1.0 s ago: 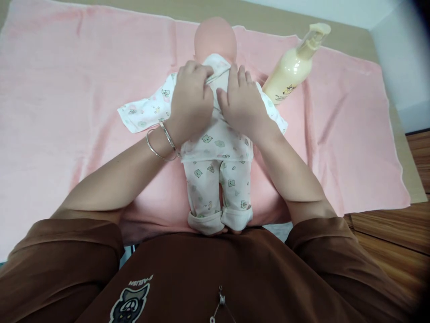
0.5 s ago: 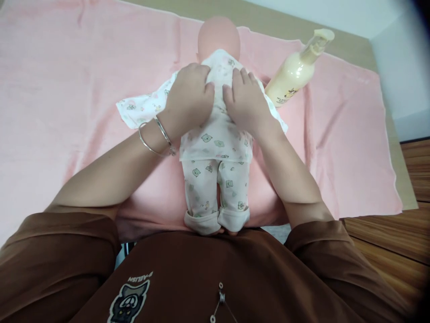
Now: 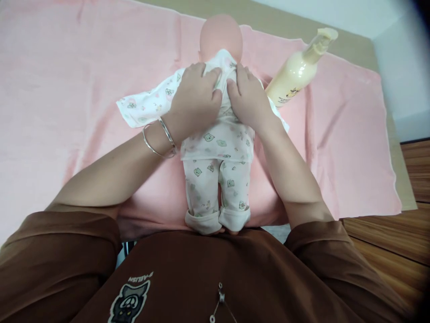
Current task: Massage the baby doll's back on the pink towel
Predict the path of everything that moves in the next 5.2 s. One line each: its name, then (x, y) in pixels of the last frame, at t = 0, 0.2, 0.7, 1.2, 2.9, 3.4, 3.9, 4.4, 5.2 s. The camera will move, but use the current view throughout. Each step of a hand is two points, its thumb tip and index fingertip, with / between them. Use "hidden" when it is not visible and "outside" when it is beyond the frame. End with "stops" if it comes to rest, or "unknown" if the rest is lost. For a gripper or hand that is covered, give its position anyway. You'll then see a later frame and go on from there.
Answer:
left hand: (212, 91)/(223, 86) (209, 81)/(215, 77) (207, 85)/(213, 90) (210, 88)/(211, 69) (210, 83)/(213, 83) (208, 77)/(208, 77) (205, 74)/(209, 80) (209, 83)/(212, 80) (207, 88)/(208, 71)
right hand: (233, 79)/(232, 67) (226, 96)/(225, 74) (225, 91)/(229, 72) (230, 79)/(224, 80) (229, 83)/(227, 92) (228, 92)/(232, 76) (221, 98)/(224, 72) (223, 95)/(220, 82) (229, 82)/(226, 83)

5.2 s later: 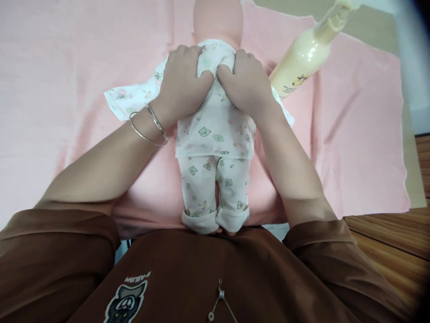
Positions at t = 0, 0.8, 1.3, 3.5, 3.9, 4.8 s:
left hand: (203, 74)/(204, 55) (205, 77)/(207, 73) unknown
right hand: (227, 67)/(224, 69) (224, 68)/(226, 67) (231, 72)/(221, 69) (230, 61)/(221, 73) (224, 69)/(220, 77) (222, 61)/(227, 66)

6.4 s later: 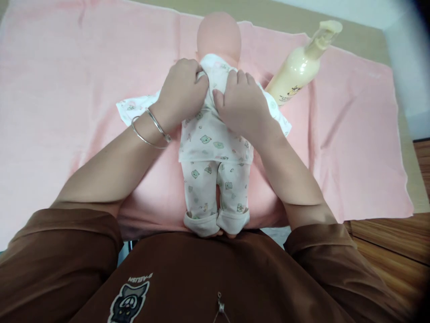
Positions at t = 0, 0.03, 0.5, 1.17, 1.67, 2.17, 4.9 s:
left hand: (200, 79)/(204, 89) (200, 78)/(204, 88) (208, 86)/(211, 90) (209, 80)/(217, 87) (206, 81)/(212, 89) (217, 85)/(218, 83) (204, 79)/(208, 81)
right hand: (216, 87)/(226, 82) (216, 89)/(223, 85) (224, 80)/(228, 81) (216, 89)/(209, 91) (226, 88)/(215, 85) (222, 84)/(220, 93) (226, 80)/(224, 86)

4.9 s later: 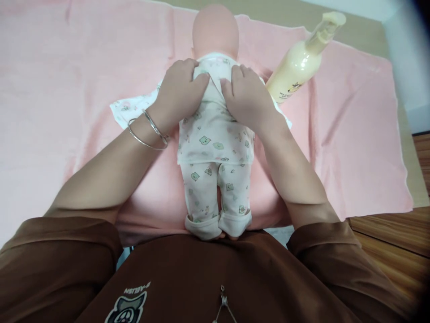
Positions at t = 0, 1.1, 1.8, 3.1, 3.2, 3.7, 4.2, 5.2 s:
left hand: (200, 78)/(204, 79) (205, 77)/(206, 83) (207, 81)/(202, 80) (205, 78)/(210, 87) (208, 87)/(215, 93) (206, 89)/(214, 86) (212, 86)/(215, 90) unknown
right hand: (223, 79)/(221, 85) (222, 81)/(222, 90) (222, 73)/(227, 80) (222, 85)/(216, 88) (227, 73)/(220, 82) (226, 75)/(225, 86) (223, 80)/(220, 89) (219, 83)/(212, 86)

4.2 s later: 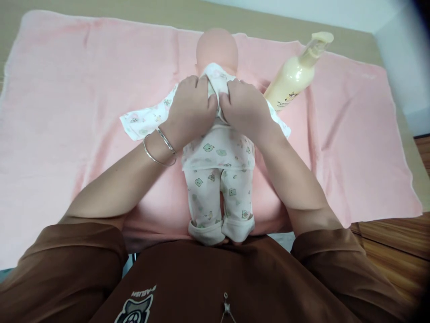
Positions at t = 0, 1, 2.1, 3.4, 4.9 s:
right hand: (224, 92)/(221, 100) (221, 95)/(213, 97) (222, 89)/(224, 91) unknown

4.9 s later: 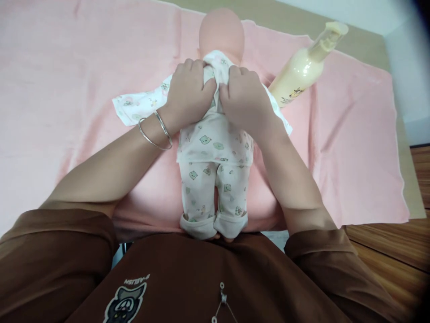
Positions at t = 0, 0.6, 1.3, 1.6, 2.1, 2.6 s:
left hand: (207, 81)/(208, 73) (213, 82)/(217, 75) (202, 81)/(210, 71) stops
right hand: (223, 82)/(221, 91) (223, 75)/(229, 80) (233, 85)/(222, 69) (221, 92)/(217, 64) (229, 89)/(221, 41) (227, 94)/(220, 46)

